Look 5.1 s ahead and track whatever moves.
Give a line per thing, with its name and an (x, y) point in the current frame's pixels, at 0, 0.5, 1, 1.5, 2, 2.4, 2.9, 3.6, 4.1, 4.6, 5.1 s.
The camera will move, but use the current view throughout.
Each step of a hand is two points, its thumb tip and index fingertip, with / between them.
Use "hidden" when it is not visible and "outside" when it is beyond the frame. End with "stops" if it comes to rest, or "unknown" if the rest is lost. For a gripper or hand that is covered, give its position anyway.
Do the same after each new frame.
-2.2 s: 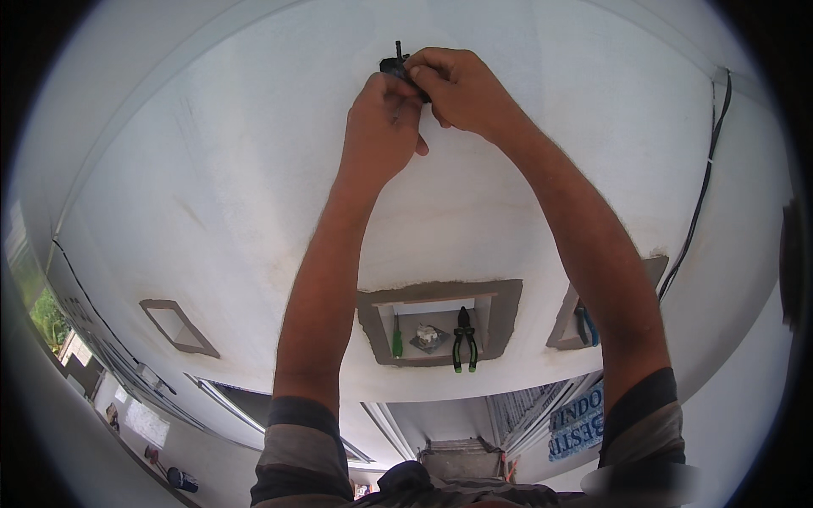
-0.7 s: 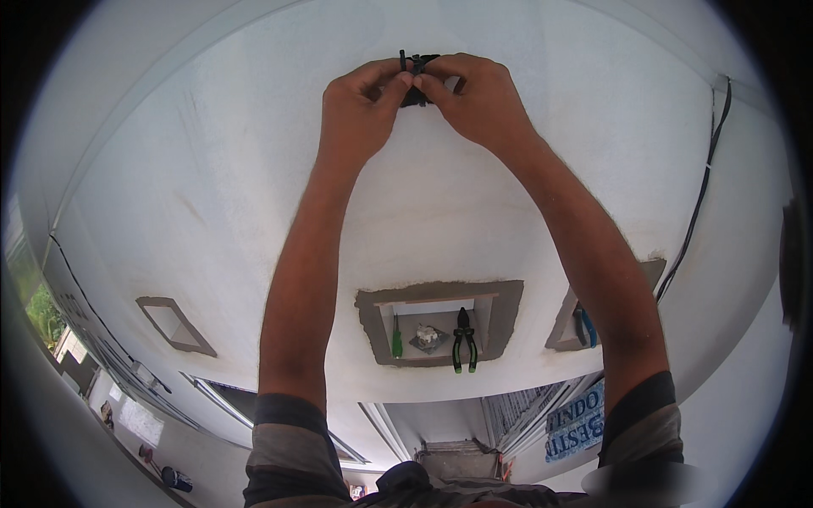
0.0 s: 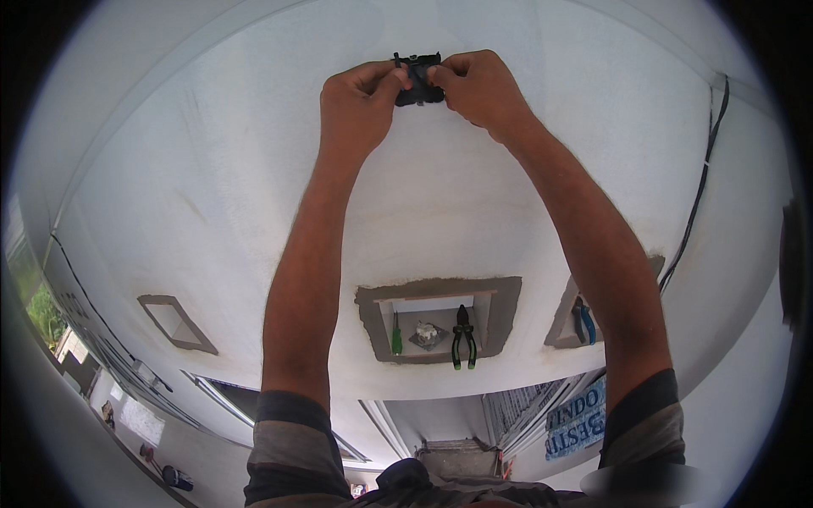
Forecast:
blue-handled cutting pliers: (582, 317) (582, 317) (582, 317) (582, 317) (582, 317) (582, 317) (582, 317) (599, 317) (585, 380) (613, 324) (556, 144)
black wire: (429, 66) (427, 65) (449, 70) hidden hidden hidden hidden hidden (410, 64) (430, 57) (435, 56)
blue wire with dark tip: (399, 65) (399, 61) (382, 63) hidden hidden hidden hidden (398, 50) stops
left hand: (403, 71)/(405, 70) (397, 75)/(392, 64) (386, 61)/(388, 66) (390, 79)/(379, 69) (392, 393)/(394, 387) (440, 457)/(439, 455) (443, 437)/(443, 435) (431, 268)/(429, 251) (426, 87)/(421, 74) (429, 64)/(432, 69) (429, 73)/(433, 64)
right hand: (433, 71)/(440, 91) (431, 71)/(432, 74) (448, 65)/(442, 74) (482, 91)/(477, 81) (540, 410)/(537, 413) (519, 462)/(516, 466) (586, 362)/(594, 356) (588, 322)/(590, 319) (578, 393)/(574, 381) (595, 346)/(590, 320) (553, 173)/(550, 145)

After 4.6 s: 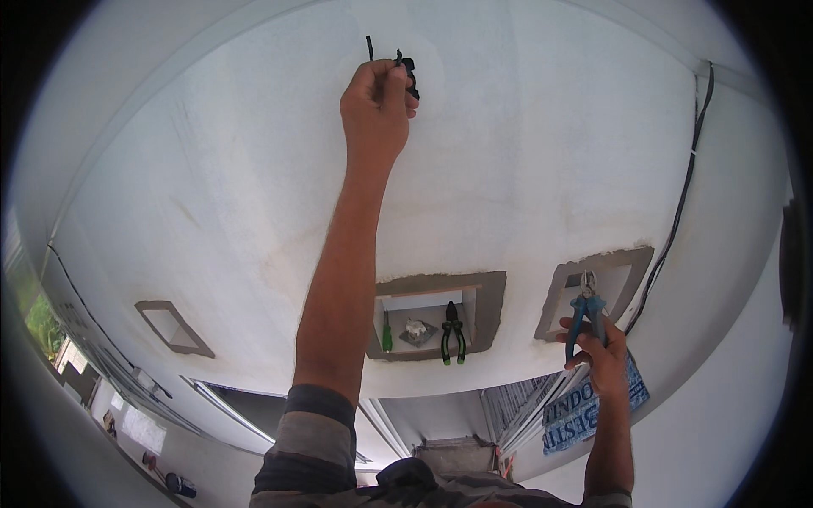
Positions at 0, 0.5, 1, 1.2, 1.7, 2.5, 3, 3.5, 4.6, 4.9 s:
blue-handled cutting pliers: (588, 312) (519, 137) (455, 82) (453, 81) (454, 82) (447, 81) (437, 67) (452, 79) (455, 67) (460, 68)
black wire: (399, 61) (405, 60) (408, 58) (409, 59) (408, 60) (414, 62) (398, 51) (421, 61) stops
left hand: (398, 68)/(402, 72) (399, 76)/(403, 68) (405, 73)/(406, 68) (406, 72)/(406, 68) (402, 73)/(407, 70) (409, 75)/(410, 75) (393, 61)/(403, 66) (410, 70)/(410, 71) (427, 65)/(417, 66) (433, 67)/(415, 74)
right hand: (579, 336)/(574, 311) (522, 166)/(520, 139) (472, 103)/(472, 95) (471, 101)/(470, 92) (473, 100)/(474, 90) (468, 98)/(471, 91) (460, 77)/(455, 58) (470, 97)/(481, 93) (461, 85)/(495, 89) (465, 85)/(498, 89)

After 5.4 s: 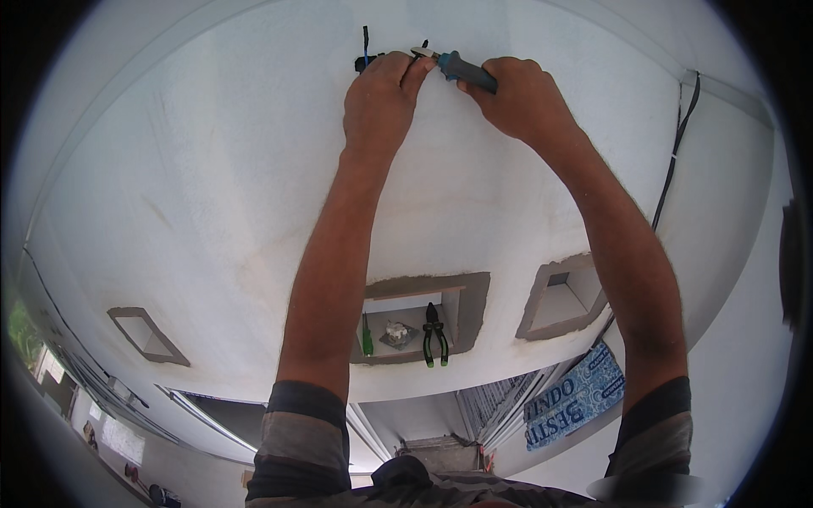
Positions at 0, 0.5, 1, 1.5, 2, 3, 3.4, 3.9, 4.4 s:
left hand: (432, 63)/(408, 75) (409, 62)/(409, 58) (406, 65)/(408, 61) (404, 62)/(407, 60) (406, 63)/(407, 62) (436, 76)/(416, 68) (453, 75)/(408, 80) stops
right hand: (465, 87)/(489, 94) (471, 96)/(485, 102) (471, 99)/(485, 106) (464, 102)/(483, 113) (471, 93)/(479, 96) (455, 88)/(485, 90) (457, 82)/(489, 82) (457, 81)/(486, 87) (461, 82)/(483, 92)

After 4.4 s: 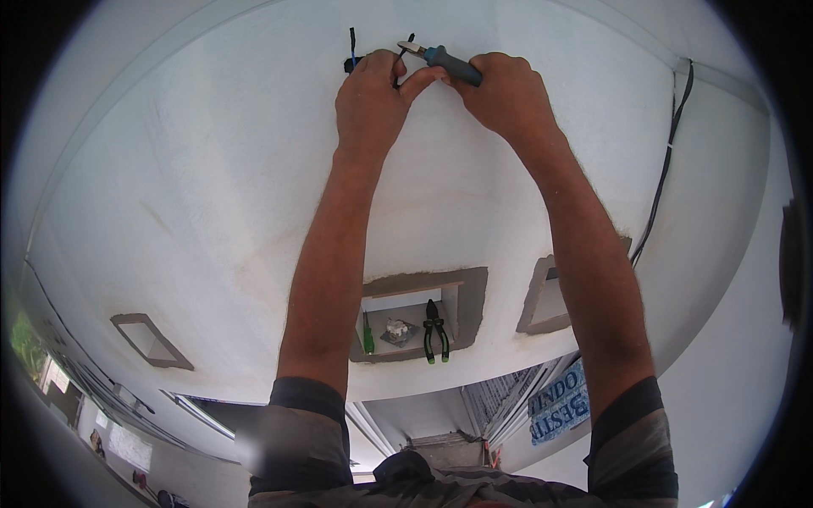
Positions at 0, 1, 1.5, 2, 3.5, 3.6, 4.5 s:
blue-handled cutting pliers: (447, 62) (455, 66) (453, 66) (506, 169) (428, 79) (427, 77) (441, 58)
blue wire with dark tip: (353, 46) (353, 46) (353, 46) (353, 46) (386, 57) (386, 58) (395, 49)
left hand: (442, 76)/(392, 81) (445, 82)/(395, 82) (441, 77)/(395, 83) (387, 75)/(368, 64) (387, 73)/(385, 73) (387, 72)/(385, 72) (408, 60)/(391, 72)
right hand: (450, 78)/(473, 88) (465, 87)/(482, 91) (457, 82)/(479, 91) (494, 178)/(491, 198) (437, 102)/(456, 107) (438, 101)/(456, 104) (450, 75)/(474, 71)

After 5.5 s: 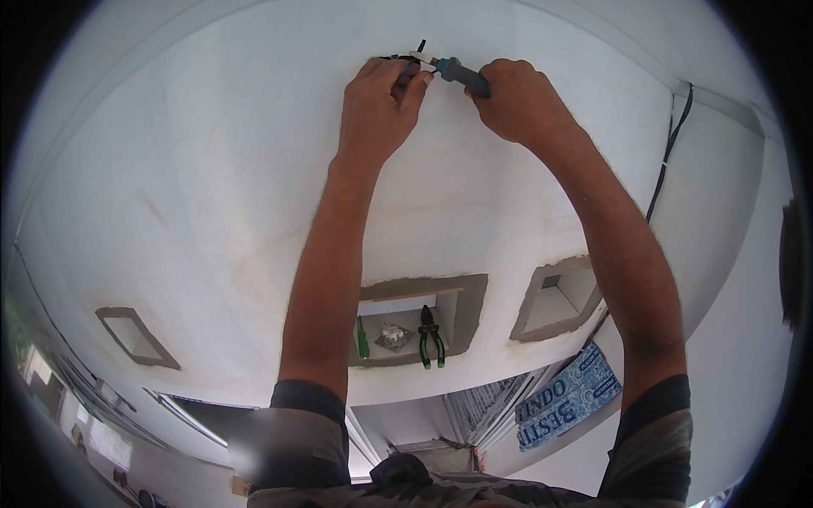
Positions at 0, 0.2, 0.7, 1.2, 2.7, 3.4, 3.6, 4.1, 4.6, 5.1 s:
blue-handled cutting pliers: (459, 74) (455, 73) (460, 69) (464, 73) (481, 121) (465, 118) (454, 121) (461, 91) (456, 85) (451, 85)
blue wire with dark tip: (418, 55) (417, 55) (420, 52) (425, 52) (390, 60) (392, 59) (388, 62) (396, 58) (401, 59) (402, 61)
left hand: (429, 76)/(415, 75) (427, 75)/(415, 75) (431, 66)/(411, 73) (440, 68)/(405, 85) (389, 65)/(388, 62) (386, 67)/(386, 64) (384, 69)/(384, 65) (397, 66)/(392, 62) stops
right hand: (474, 92)/(488, 96) (484, 90)/(490, 89) (467, 88)/(494, 88) (468, 94)/(493, 101) (474, 138)/(498, 157) (472, 141)/(483, 153) (465, 142)/(473, 153) (471, 113)/(476, 113) (471, 108)/(470, 104) (469, 102)/(472, 99)

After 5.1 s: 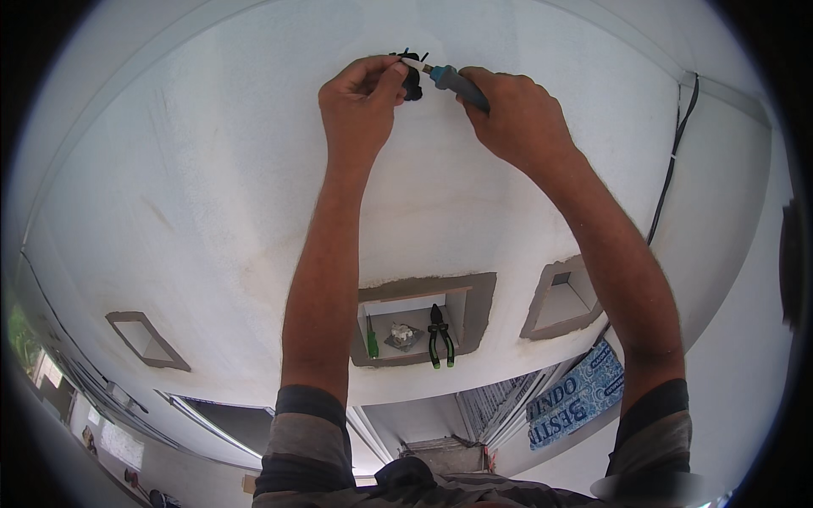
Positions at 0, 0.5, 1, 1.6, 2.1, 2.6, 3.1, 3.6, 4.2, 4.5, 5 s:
blue wire with dark tip: (403, 58) (400, 58) (401, 63) (401, 53) (412, 57) (417, 57) (420, 57) (415, 60) (407, 52) (411, 58) (417, 58)
left hand: (403, 67)/(399, 61) (398, 63)/(398, 62) (402, 71)/(398, 69) (398, 63)/(399, 64) (425, 68)/(412, 65) (428, 67)/(413, 67) (429, 69)/(413, 69) (417, 68)/(412, 68) (402, 63)/(406, 67) (424, 68)/(413, 70) (428, 66)/(412, 69)
right hand: (473, 98)/(476, 95) (467, 96)/(473, 92) (468, 104)/(473, 109) (460, 90)/(470, 84) (459, 90)/(484, 93) (463, 86)/(489, 90) (469, 90)/(486, 95) (469, 95)/(481, 99) (464, 89)/(480, 92) stops

